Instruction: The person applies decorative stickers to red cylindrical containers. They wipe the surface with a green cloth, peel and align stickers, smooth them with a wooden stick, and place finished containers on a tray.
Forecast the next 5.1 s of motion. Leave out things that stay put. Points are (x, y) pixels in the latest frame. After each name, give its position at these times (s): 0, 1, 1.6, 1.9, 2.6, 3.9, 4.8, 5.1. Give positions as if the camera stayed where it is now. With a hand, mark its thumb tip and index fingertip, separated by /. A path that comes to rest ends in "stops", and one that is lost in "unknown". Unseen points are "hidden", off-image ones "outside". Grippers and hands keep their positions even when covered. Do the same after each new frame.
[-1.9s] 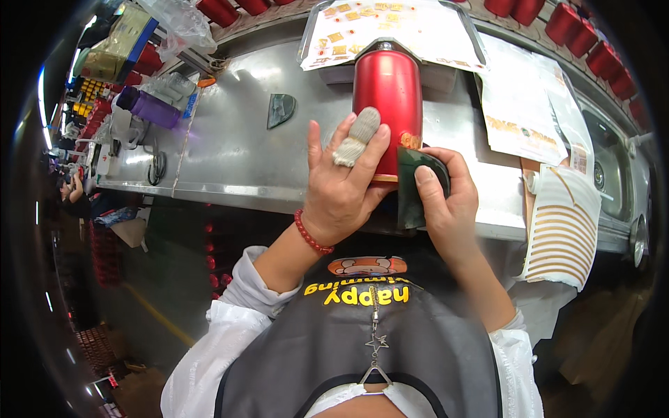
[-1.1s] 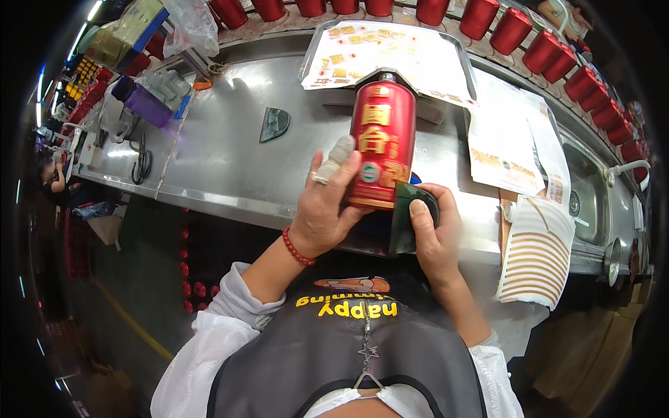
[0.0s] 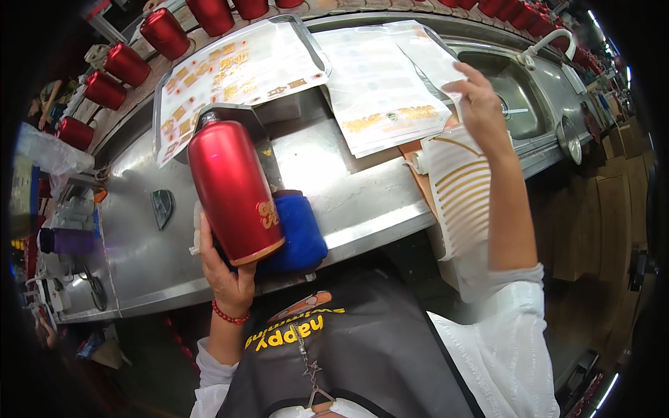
red bottle: (234, 190) (231, 208) (252, 189) (240, 188) stops
square gold text sticker: hidden hidden (402, 51) (269, 142) (247, 175) (243, 178) stops
left hand: (254, 258)/(202, 214) (251, 277)/(198, 233) (279, 250)/(217, 203) (276, 246)/(209, 200) (231, 177)/(202, 146) (225, 168)/(213, 139) (225, 181)/(212, 147) (227, 186)/(211, 148)
right hand: (466, 96)/(446, 85) (463, 60)/(470, 61) (406, 46)/(413, 43) (283, 120)/(284, 106) (226, 144)/(222, 130) (261, 195)/(238, 153) (268, 204)/(241, 164) (269, 205)/(243, 164)

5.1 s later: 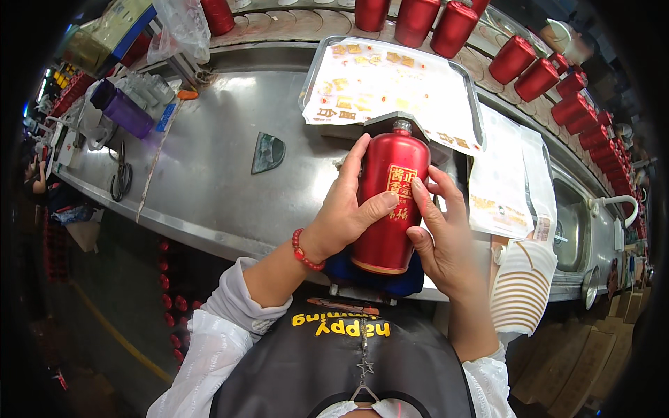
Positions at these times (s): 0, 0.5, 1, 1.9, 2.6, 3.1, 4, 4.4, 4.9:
red bottle: (390, 201) (389, 200) (390, 199) (392, 201) (392, 199) (398, 199) (296, 244) (164, 309) (184, 284)
dark green scraper: hidden hidden hidden (434, 214) (408, 212) (450, 175) hidden hidden hidden
square gold text sticker: (400, 189) (401, 187) (401, 186) (402, 187) (411, 185) (411, 191) (320, 260) (165, 304) hidden
left hand: (393, 194)/(369, 142) (392, 194)/(368, 138) (396, 194)/(368, 141) (375, 282)/(390, 211) (378, 267)/(359, 197) (403, 199)/(423, 166) (233, 195)/(251, 182) (130, 319)/(131, 313) (182, 280)/(178, 287)
right hand: (405, 228)/(412, 184) (406, 229)/(408, 187) (430, 214)/(438, 168) (427, 213)/(436, 201) (413, 236)/(419, 224) (437, 186)/(445, 176) unknown

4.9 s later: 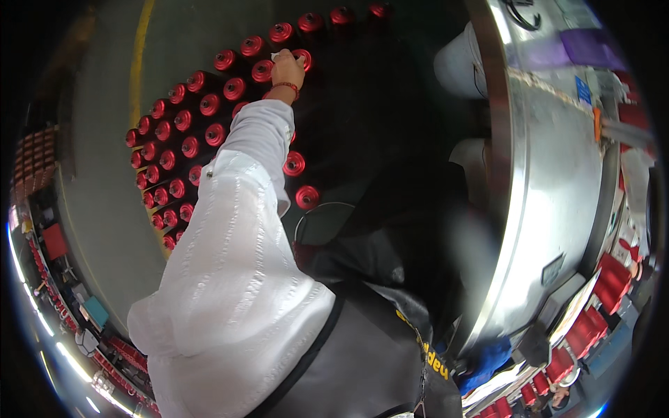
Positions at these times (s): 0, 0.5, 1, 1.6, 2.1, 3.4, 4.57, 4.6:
red bottle: hidden hidden hidden (483, 412) (501, 389) (512, 383) stops
gold two-character sticker with emblem: hidden hidden hidden hidden hidden (549, 322) (547, 391) (545, 394)
left hand: (306, 56)/(290, 54) (306, 53)/(290, 51) (340, 79)/(327, 63) outside/(517, 396) (523, 385)/(522, 369) (519, 378)/(528, 345) (548, 393)/(550, 386) (545, 394)/(548, 388)
right hand: (499, 333)/(504, 330) (489, 357)/(493, 356) (498, 366)/(503, 362) outside/(516, 403) (522, 383)/(522, 364) (565, 321)/(567, 320) (541, 400)/(549, 393) (540, 400)/(546, 394)

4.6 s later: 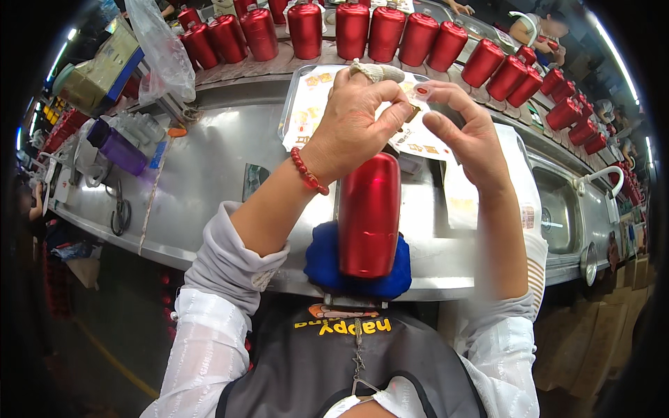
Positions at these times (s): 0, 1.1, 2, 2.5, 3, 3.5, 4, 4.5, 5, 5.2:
gold two-character sticker with emblem: (412, 108) (398, 202) (379, 200) (377, 199) stops
left hand: (404, 113)/(399, 108) (376, 273)/(347, 198) (372, 215)/(341, 166) (371, 215)/(342, 166) (370, 215)/(341, 166) (362, 201)/(341, 164) (362, 171)/(352, 153) (364, 160)/(356, 148) (362, 155)/(369, 146) (366, 161)/(371, 147)
right hand: (426, 114)/(423, 99) (417, 189)/(428, 187) (382, 180)/(393, 178) (382, 180)/(392, 177) (383, 178)/(391, 175) (385, 215)/(402, 169) (381, 219)/(403, 171) stops

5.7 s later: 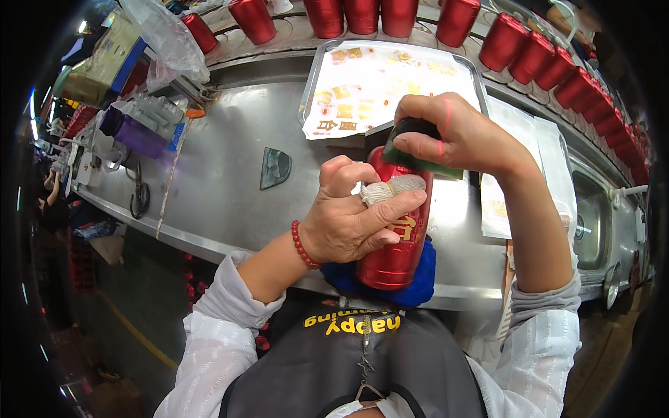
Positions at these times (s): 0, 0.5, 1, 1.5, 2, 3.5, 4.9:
dark green scraper: (416, 152) (398, 237) (431, 206) (447, 209) (386, 239) hidden hidden
gold two-character sticker with emblem: (402, 212) (405, 194) (401, 199) (404, 198) (402, 186) (378, 183) (381, 185)
gold band sticker with green seal: hidden hidden hidden hidden hidden (504, 202) (533, 212)
left hand: (404, 240)/(419, 194) (350, 237)/(344, 184) (384, 226)/(398, 168) (403, 248)/(433, 199) (387, 278)/(356, 206) (370, 285)/(386, 230) (371, 280)/(386, 232)
right hand: (403, 148)/(406, 132) (404, 226)/(397, 208) (437, 186)/(436, 184) (461, 189)/(452, 190) (413, 253)/(403, 245) (529, 207)/(546, 224) (550, 208)/(554, 208)

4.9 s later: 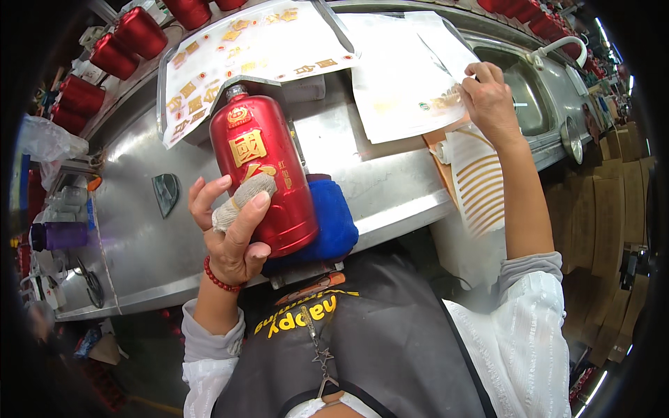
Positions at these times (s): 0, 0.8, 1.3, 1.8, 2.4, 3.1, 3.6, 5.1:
gold two-character sticker with emblem: (250, 153) (264, 159) (266, 150) (251, 148) stops
gold band sticker with green seal: (444, 101) (420, 41) (409, 89) (291, 170) (299, 206) (299, 196) stops
left hand: (272, 253)/(266, 196) (270, 231)/(279, 170) (301, 246)/(310, 201) (274, 191)/(286, 130) (251, 232)/(253, 237) (249, 216)/(249, 223) unknown
right hand: (462, 89)/(467, 87) (446, 30)/(451, 29) (440, 64)/(455, 65) (271, 185)/(318, 162) (362, 182)/(370, 189) (359, 178)/(366, 188) (356, 176)/(362, 185) (326, 225)/(307, 193)

